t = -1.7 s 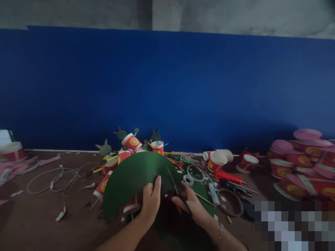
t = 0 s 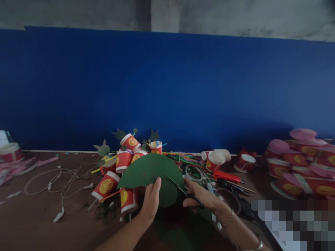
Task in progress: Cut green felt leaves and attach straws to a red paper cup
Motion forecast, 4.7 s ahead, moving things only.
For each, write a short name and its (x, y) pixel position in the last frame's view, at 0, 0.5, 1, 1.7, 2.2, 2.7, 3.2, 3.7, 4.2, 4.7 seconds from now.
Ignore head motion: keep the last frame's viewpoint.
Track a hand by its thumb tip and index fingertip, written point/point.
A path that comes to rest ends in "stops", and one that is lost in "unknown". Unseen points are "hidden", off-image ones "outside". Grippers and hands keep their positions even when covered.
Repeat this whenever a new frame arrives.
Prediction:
black-handled scissors: (186, 193) (186, 195) hidden hidden (184, 194) (183, 192) (185, 193) (186, 192) (188, 192) (204, 195)
green felt sheet: (153, 172) (152, 172) (156, 174) (159, 175) (158, 173) (162, 177) (164, 177) (167, 179) (167, 176) (164, 178)
left hand: (160, 179)/(159, 191) (163, 181)/(156, 195) (168, 184)/(164, 199) (164, 182)/(165, 194) (160, 179)/(161, 189) (167, 183)/(168, 196) (168, 182)/(166, 195) (170, 185)/(166, 193) (168, 180)/(168, 188) (162, 178)/(161, 186)

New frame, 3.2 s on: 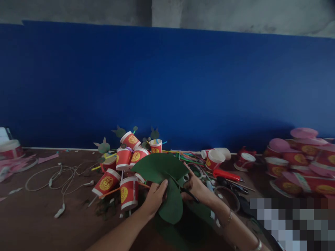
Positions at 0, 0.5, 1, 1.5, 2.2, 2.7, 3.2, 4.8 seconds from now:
black-handled scissors: (184, 190) (186, 190) (187, 190) (203, 193) (199, 198) (196, 202) (194, 205) (184, 177)
green felt sheet: (163, 175) (166, 177) (166, 174) (164, 176) (172, 196) (169, 205) (167, 211) (155, 180)
left hand: (167, 180)/(166, 192) (170, 183)/(166, 191) (168, 177)/(167, 186) (162, 176)/(161, 183) (181, 195)/(177, 205) (181, 205)/(175, 209) (176, 214)/(173, 211) (167, 182)/(167, 181)
right hand: (178, 197)/(181, 166) (182, 197)/(180, 168) (183, 197)/(181, 168) (205, 202)/(193, 191) (199, 212)/(194, 206) (199, 221)/(192, 212) (197, 223)/(191, 217) (175, 181)/(176, 177)

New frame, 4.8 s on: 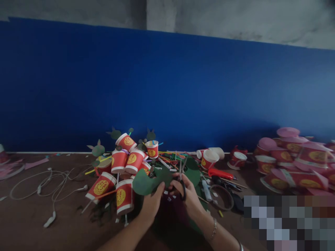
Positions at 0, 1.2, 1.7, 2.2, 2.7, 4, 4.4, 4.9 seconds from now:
black-handled scissors: (181, 178) (171, 192) stops
green felt sheet: (152, 181) (145, 183) (146, 183) (146, 183) (143, 185) (144, 182) stops
left hand: (164, 183)/(164, 182) (159, 189)/(158, 184) (160, 184)/(161, 181) (160, 184)/(160, 180) (158, 183)/(158, 179) (161, 183)/(162, 193) (163, 184)/(160, 192) (161, 185)/(161, 188)
right hand: (172, 182)/(173, 178) (164, 195)/(162, 198) (162, 197)/(162, 201) (162, 196)/(163, 201) (160, 199)/(162, 202) (161, 198)/(162, 200) stops

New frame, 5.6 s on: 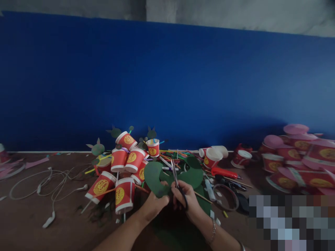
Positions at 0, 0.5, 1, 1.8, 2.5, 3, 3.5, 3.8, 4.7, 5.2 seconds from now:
black-handled scissors: (177, 184) (178, 184) (170, 196) (169, 193) (170, 193) (170, 194) (171, 194) (172, 194) (175, 193) (177, 194)
green felt sheet: (158, 181) (171, 170) (165, 166) (170, 168) (171, 170) (173, 171) (174, 172) (175, 173) (180, 177) (180, 182)
left hand: (172, 194)/(171, 195) (166, 182)/(166, 185) (158, 177)/(157, 181) (161, 178)/(159, 185) (159, 177)/(159, 184) (161, 179)/(159, 185) (162, 180)/(162, 183) (162, 181)/(160, 185) (164, 183)/(159, 186) (164, 186)/(162, 186)
right hand: (170, 187)/(172, 189) (172, 184)/(173, 189) (164, 202)/(163, 203) (163, 199)/(164, 202) (162, 198)/(167, 203) (162, 199)/(166, 202) (163, 200)/(167, 202) (165, 200)/(169, 202) (171, 201)/(173, 203) (173, 202)/(174, 203)

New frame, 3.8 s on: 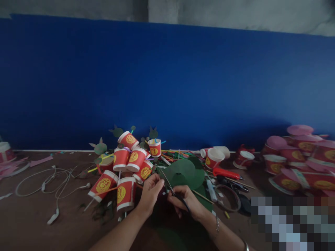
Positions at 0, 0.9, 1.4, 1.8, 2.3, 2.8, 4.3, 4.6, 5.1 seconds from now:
black-handled scissors: (173, 193) (177, 193) (178, 194) (180, 195) (183, 189) (186, 179) (174, 193) stops
green felt sheet: (177, 173) (181, 177) (181, 182) (181, 182) (179, 177) (178, 176) (151, 177) stops
left hand: (164, 180)/(162, 185) (166, 182)/(161, 186) (166, 185)/(164, 186) (165, 185)/(163, 184) (166, 182)/(162, 185) (168, 199)/(169, 195) (164, 179)/(162, 179) (164, 179)/(163, 177) (165, 179)/(165, 178)
right hand: (167, 200)/(170, 202) (173, 200)/(174, 202) (175, 201)/(176, 203) (176, 203)/(178, 205) (173, 186)/(178, 189) (179, 179)/(185, 191) (167, 197)/(166, 198) stops

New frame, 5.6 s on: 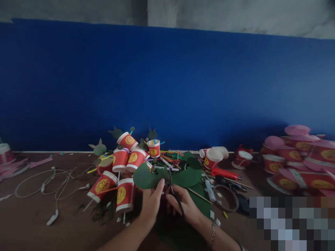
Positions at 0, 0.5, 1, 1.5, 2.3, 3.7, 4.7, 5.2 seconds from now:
green felt sheet: (150, 178) (150, 178) (151, 176) (153, 175) (154, 172) (164, 164) (176, 174) (176, 174)
left hand: (163, 180)/(164, 179) (163, 180)/(164, 178) (165, 179)/(166, 177) (165, 179)/(167, 179) (162, 176)/(163, 174) (158, 174)/(158, 178) (163, 177)/(162, 183) (163, 177)/(163, 183)

